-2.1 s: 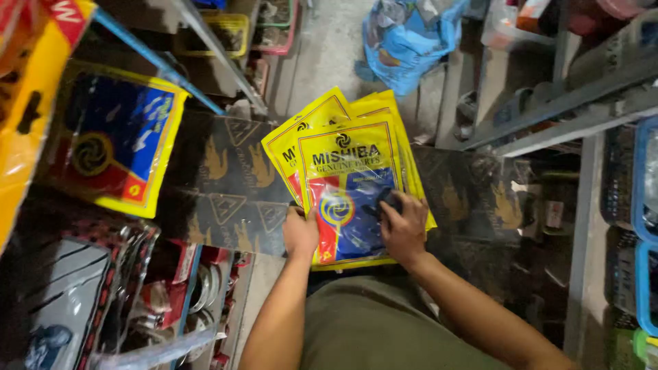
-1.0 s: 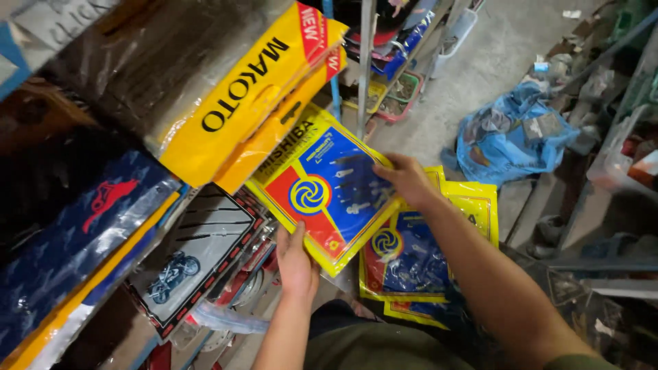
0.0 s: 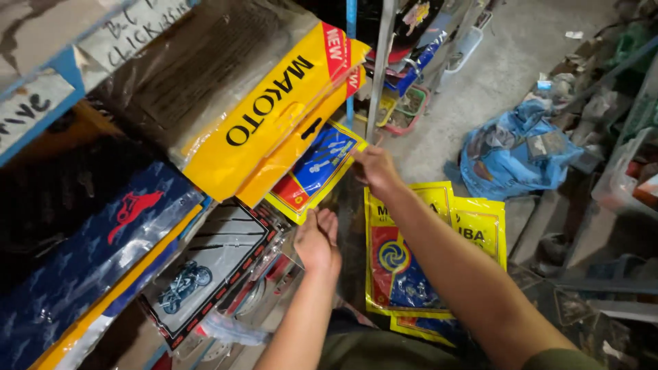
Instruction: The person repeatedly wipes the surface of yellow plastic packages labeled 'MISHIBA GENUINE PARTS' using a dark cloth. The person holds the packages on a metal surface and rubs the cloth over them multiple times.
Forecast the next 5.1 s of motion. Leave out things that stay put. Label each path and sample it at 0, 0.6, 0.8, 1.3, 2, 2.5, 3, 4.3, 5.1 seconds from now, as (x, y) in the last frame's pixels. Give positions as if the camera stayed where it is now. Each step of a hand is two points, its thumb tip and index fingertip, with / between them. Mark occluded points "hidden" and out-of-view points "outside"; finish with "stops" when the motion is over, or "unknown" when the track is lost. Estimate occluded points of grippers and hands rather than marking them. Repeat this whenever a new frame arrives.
yellow Mishiba parts package: (311, 168) (322, 168) (324, 170) (390, 111) stops
yellow Mishiba parts package: (409, 252) (409, 252) (409, 252) (442, 254) (474, 250) (522, 260) (520, 259) (523, 258) (528, 252)
stack of yellow Mishiba packages: (476, 238) (476, 238) (476, 238) (476, 238) (513, 248) (476, 189) stops
dark cloth: hidden hidden hidden (537, 337) (537, 337) (504, 257) (531, 237) (511, 235) (510, 236)
left hand: (307, 210)/(313, 209) (314, 200)/(318, 202) (304, 200)/(314, 204) (392, 239)/(381, 235) (429, 270)/(416, 244) (452, 273)/(451, 244) (456, 272)/(452, 251) (455, 265)/(449, 241) (465, 263)/(457, 242)
right hand: (353, 149)/(357, 157) (348, 162)/(351, 161) (343, 165)/(348, 167) (400, 222)/(403, 221) (512, 324)/(525, 307) (474, 267)/(491, 246) (501, 253)/(522, 239) (492, 258)/(497, 230) (491, 250)/(491, 228)

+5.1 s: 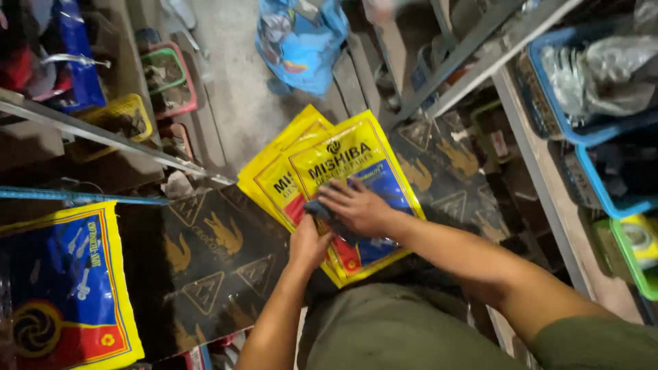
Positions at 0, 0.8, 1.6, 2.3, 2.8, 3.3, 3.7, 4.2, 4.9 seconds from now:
dark cloth: (329, 211) (349, 197) (309, 192) (349, 146) (335, 223) (330, 212) (282, 202) (315, 199) (334, 164)
left hand: (335, 234)/(316, 220) (339, 236)/(318, 218) (334, 236)/(308, 201) (331, 240)/(303, 204) (327, 240)/(303, 200) (331, 238)/(303, 202) (336, 237)/(316, 230) (328, 239)/(311, 210) (330, 234)/(308, 205)
right hand: (337, 212)/(319, 198) (354, 206)/(348, 185) (319, 200)/(304, 187) (352, 158)/(344, 139) (344, 245)/(332, 227) (334, 228)/(324, 208) (303, 213)/(284, 198) (338, 220)/(319, 198) (343, 177)/(335, 157)

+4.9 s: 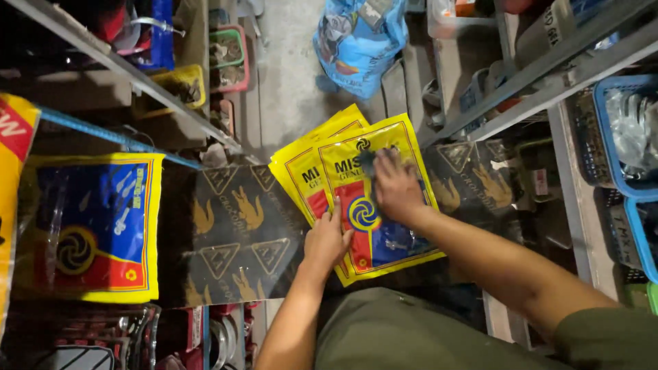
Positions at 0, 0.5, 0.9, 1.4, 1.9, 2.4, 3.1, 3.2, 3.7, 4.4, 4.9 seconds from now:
yellow Mishiba parts package: (380, 197) (383, 199) (376, 222) (364, 183) (361, 195) (364, 195) (361, 193) (360, 197) (361, 199) (361, 198) (360, 204)
dark cloth: (376, 164) (376, 145) (364, 160) (350, 177) (298, 168) (355, 209) (348, 221) (334, 201) (288, 196) (350, 241) (322, 205)
left hand: (352, 233)/(337, 201) (355, 233)/(337, 203) (354, 236)/(329, 212) (347, 222)/(324, 194) (361, 239)/(329, 214) (343, 228)/(329, 220) (333, 227)/(319, 205) (333, 226)/(315, 207) (332, 229)/(314, 210) (322, 226)/(313, 207) (324, 226)/(317, 213)
right hand: (378, 179)/(374, 158) (375, 166)/(369, 141) (362, 219)/(352, 206) (353, 191)/(344, 167) (304, 181)/(295, 172) (357, 221)/(347, 198) (349, 241)/(337, 223) (347, 211)/(330, 198) (297, 210)/(283, 197) (360, 262)/(345, 247) (331, 213)/(325, 191)

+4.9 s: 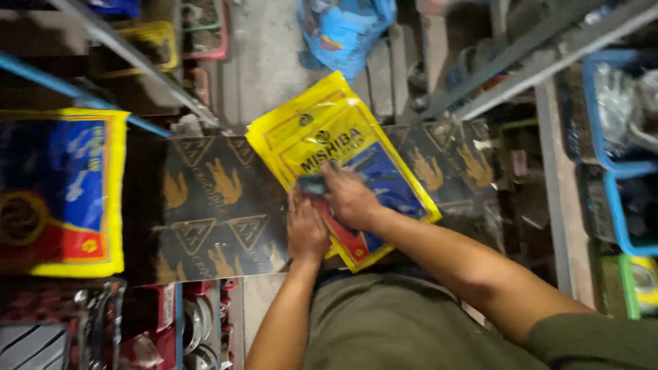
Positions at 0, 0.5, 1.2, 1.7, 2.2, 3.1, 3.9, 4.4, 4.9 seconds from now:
yellow Mishiba parts package: (355, 187) (353, 186) (360, 183) (348, 184) (354, 183) (360, 179) (358, 181) (327, 162) (324, 161)
dark cloth: (317, 185) (346, 114) (338, 195) (324, 131) (355, 109) (302, 157) (355, 168) (353, 222) (344, 242)
left hand: (317, 207)/(311, 193) (318, 208)/(311, 187) (320, 205)/(313, 184) (316, 204)/(308, 186) (317, 204)/(309, 184) (314, 202)/(295, 183) (327, 201)/(310, 185) (297, 192)/(287, 175) (297, 195)/(284, 178)
right hand: (325, 195)/(321, 171) (352, 118)/(346, 109) (346, 196)/(342, 189) (329, 130)/(329, 127) (361, 118)/(355, 107) (310, 165)/(298, 155) (371, 178)/(353, 162) (369, 231)/(352, 218) (359, 248)/(349, 240)

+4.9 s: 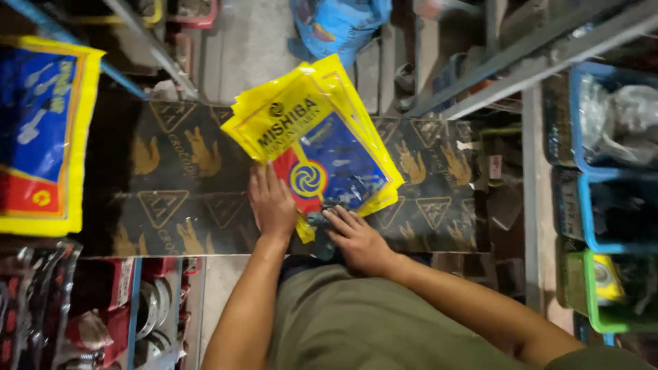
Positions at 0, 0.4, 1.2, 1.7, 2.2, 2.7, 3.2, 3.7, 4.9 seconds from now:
yellow Mishiba parts package: (311, 149) (314, 163) (318, 158) (315, 153) (316, 165) (295, 126) (344, 160) (343, 167) (350, 167)
dark cloth: (325, 230) (324, 139) (269, 173) (335, 215) (358, 167) (343, 155) (334, 195) (272, 149) (326, 184)
left hand: (281, 181)/(270, 162) (286, 190)/(276, 169) (286, 194)/(269, 173) (288, 178)/(263, 173) (288, 185)/(268, 179) (321, 182)/(302, 152) (318, 204)/(295, 177) (334, 201)/(297, 181) (318, 202)/(305, 184)
right hand: (339, 237)/(329, 229) (332, 150)/(320, 134) (286, 179)/(272, 172) (344, 226)/(338, 217) (361, 188)/(361, 172) (355, 178)/(345, 143) (338, 215)/(336, 196) (284, 149)/(267, 135) (327, 195)/(316, 173)

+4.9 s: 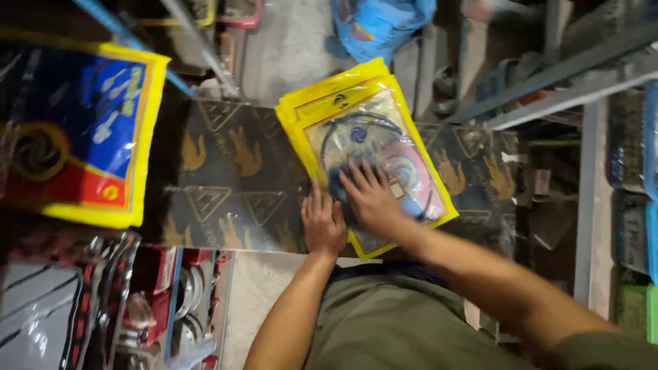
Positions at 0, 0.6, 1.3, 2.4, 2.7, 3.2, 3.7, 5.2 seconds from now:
dark cloth: (350, 185) (350, 210) (361, 124) (378, 225) (362, 194) (344, 115) (418, 210) (422, 185)
left hand: (340, 203)/(328, 183) (333, 206)/(312, 181) (351, 203)/(332, 182) (347, 197)/(332, 175) (339, 195)/(332, 173) (340, 198)/(328, 177) (339, 198)/(330, 176) (353, 188)/(330, 178)
right hand: (350, 197)/(340, 174) (352, 230)/(335, 208) (364, 141)/(362, 107) (385, 236)/(378, 202) (361, 216)/(351, 184) (347, 121)/(335, 94) (408, 222)/(412, 192) (412, 209)/(419, 173)

